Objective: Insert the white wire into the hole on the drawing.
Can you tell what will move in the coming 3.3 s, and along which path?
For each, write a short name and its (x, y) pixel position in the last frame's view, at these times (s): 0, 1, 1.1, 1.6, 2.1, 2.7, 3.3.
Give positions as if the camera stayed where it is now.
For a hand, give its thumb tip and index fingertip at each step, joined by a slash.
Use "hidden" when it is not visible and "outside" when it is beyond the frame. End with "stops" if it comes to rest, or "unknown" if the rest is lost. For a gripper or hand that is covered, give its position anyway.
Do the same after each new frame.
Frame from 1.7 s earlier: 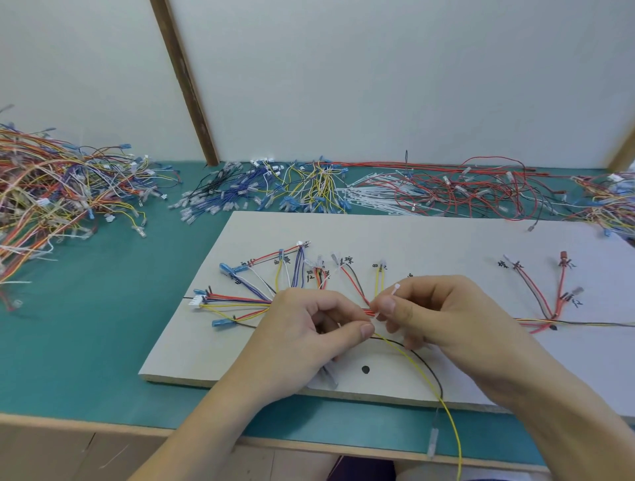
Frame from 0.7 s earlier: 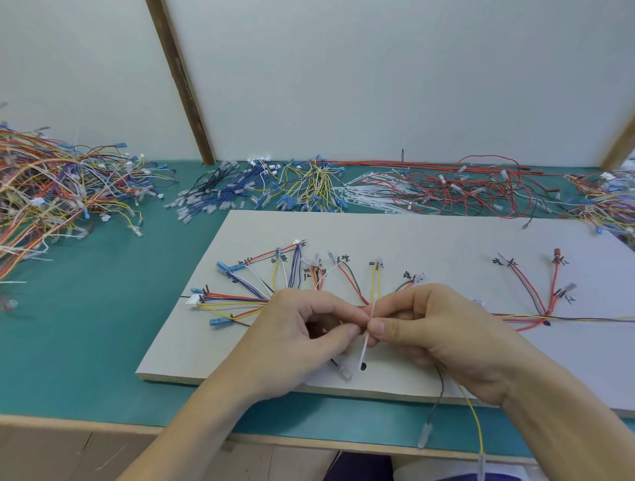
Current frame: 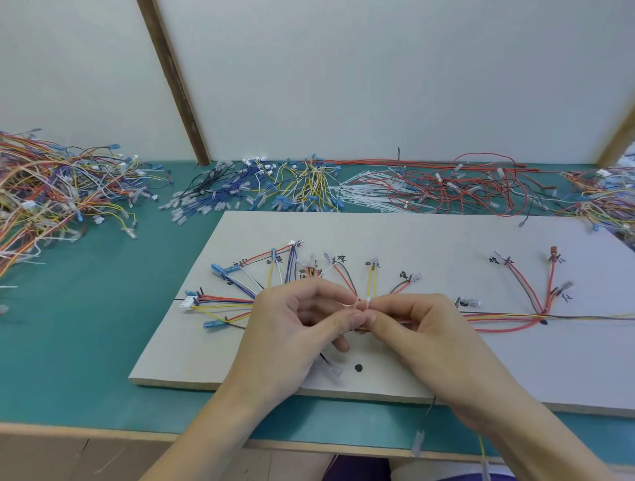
white zip tie: (363, 304) (368, 305) (367, 306) (365, 309) (364, 314) stops
left hand: (363, 312)/(352, 298) (358, 319)/(361, 306) (358, 319)/(361, 307) (358, 319)/(360, 307) (364, 322)/(361, 312) (362, 315)/(363, 316) (364, 321)/(357, 331)
right hand: (363, 310)/(350, 317) (370, 308)/(356, 306) (369, 309)/(356, 307) (369, 309)/(355, 324) (364, 314)/(357, 318) (366, 308)/(369, 323) (370, 301)/(370, 313)

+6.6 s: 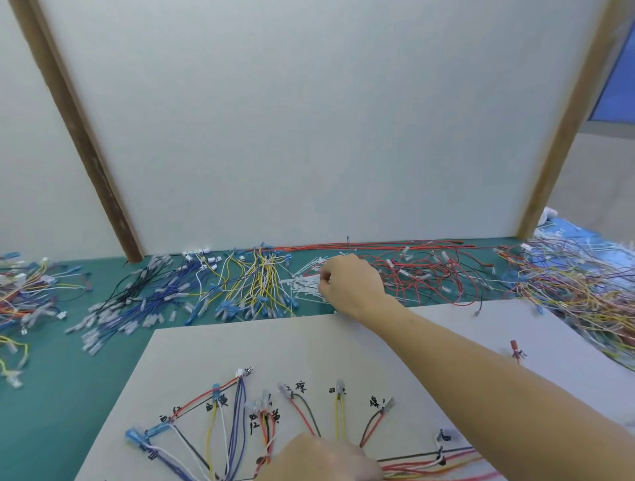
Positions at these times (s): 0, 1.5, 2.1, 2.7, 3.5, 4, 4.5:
white zip tie: hidden (348, 366) (346, 337) (347, 357) (341, 389) (336, 404) (331, 429)

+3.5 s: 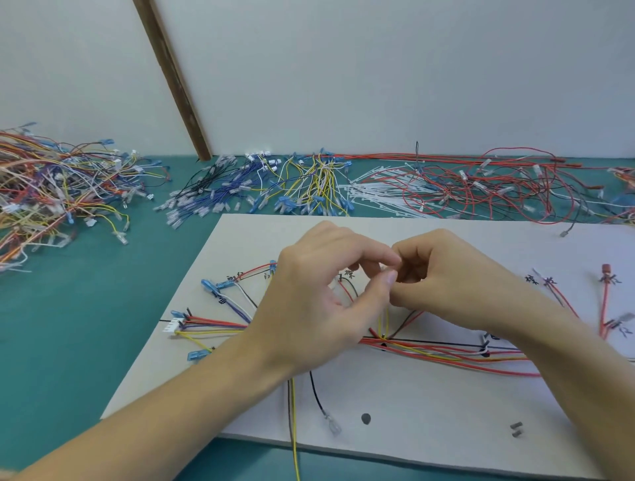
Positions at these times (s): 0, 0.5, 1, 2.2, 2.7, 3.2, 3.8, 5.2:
white zip tie: (390, 270) (382, 287) (375, 304) (384, 326) (376, 333) (377, 335) (385, 318) (382, 325)
left hand: (383, 273)/(389, 262) (363, 362)/(354, 364) (383, 367)/(374, 357) (380, 314)/(377, 322) (377, 298)/(381, 300) (365, 297)/(372, 277) (381, 329)/(393, 322) (374, 326)/(392, 316)
right hand: (383, 289)/(389, 295) (380, 297)/(381, 298) (373, 312)/(381, 315) (384, 326)/(378, 317) (376, 329)/(382, 315) (381, 324)/(383, 318) (389, 325)/(379, 313) (386, 326)/(379, 319)

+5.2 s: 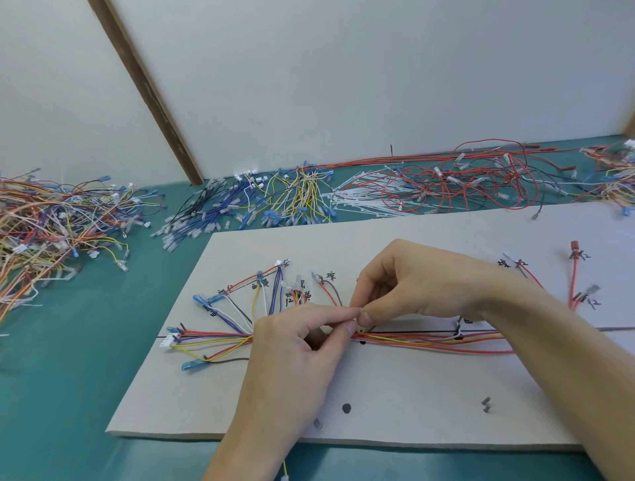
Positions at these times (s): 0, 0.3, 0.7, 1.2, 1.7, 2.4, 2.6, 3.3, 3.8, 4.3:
left hand: (350, 322)/(363, 311) (354, 317)/(363, 307) (356, 322)/(361, 311) (358, 319)/(362, 302) (357, 316)/(360, 314) (355, 315)/(359, 318) (352, 313)/(357, 317) (357, 332)/(356, 342) (356, 333)/(357, 332) (356, 333)/(355, 343)
right hand: (362, 320)/(355, 315) (363, 309)/(352, 311) (362, 312)/(358, 312) (360, 313)/(358, 304) (361, 303)/(349, 280) (353, 297)/(358, 303) (348, 292)/(352, 299) (352, 282)/(359, 290) stops

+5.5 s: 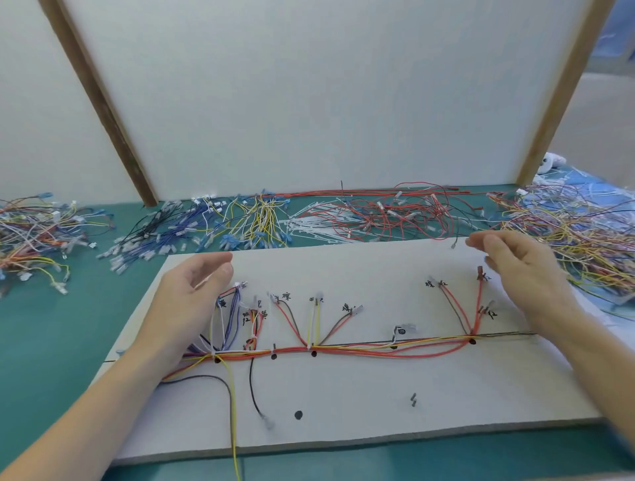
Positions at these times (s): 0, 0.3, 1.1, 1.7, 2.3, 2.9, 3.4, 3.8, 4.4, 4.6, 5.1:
white layout drawing board: (362, 332) (362, 332) (362, 332) (362, 332) (362, 327) (306, 333) (304, 338) stops
left hand: (227, 265)/(235, 255) (228, 274)/(241, 267) (233, 283)/(243, 275) (234, 286)/(247, 280) (228, 291)/(244, 282) (164, 301)/(183, 289) (225, 251)/(233, 251) (265, 279)/(266, 278) stops
right hand: (487, 236)/(467, 240) (480, 246)/(457, 246) (483, 276)/(477, 274) (481, 276)/(474, 279) (492, 284)/(476, 282) (423, 294)/(417, 283) (426, 288)/(419, 288) (429, 287)/(416, 289) (309, 248)/(309, 241) (311, 250)/(309, 243) (312, 244)/(306, 238)

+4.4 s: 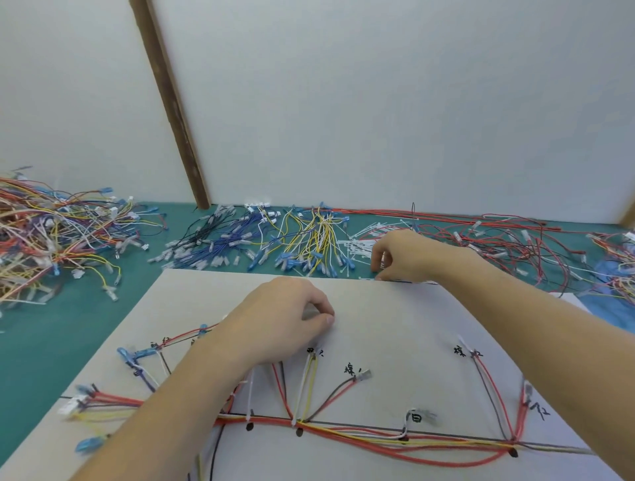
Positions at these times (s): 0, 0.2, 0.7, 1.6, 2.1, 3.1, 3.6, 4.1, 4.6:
white zip tie: hidden hidden hidden (392, 274) (381, 257) (430, 324) (406, 328) (399, 332) (407, 326)
multicolored wire harness: (302, 425) (302, 425) (302, 425) (302, 425) (302, 425) (302, 425) (350, 433) (339, 426) (339, 427)
left hand: (330, 312)/(332, 314) (330, 312)/(329, 313) (331, 311)/(331, 313) (332, 309)/(330, 312) (331, 308)/(330, 311) (334, 305)/(337, 305) (401, 450)/(401, 425) (393, 440)/(393, 432) (393, 439)/(400, 422)
right hand: (375, 279)/(375, 271) (376, 281)/(376, 272) (379, 274)/(371, 266) (385, 265)/(376, 264) (385, 253)/(371, 252) (427, 330)/(422, 332) (405, 320)/(398, 324) (393, 341)/(389, 328) (404, 334)/(397, 319)

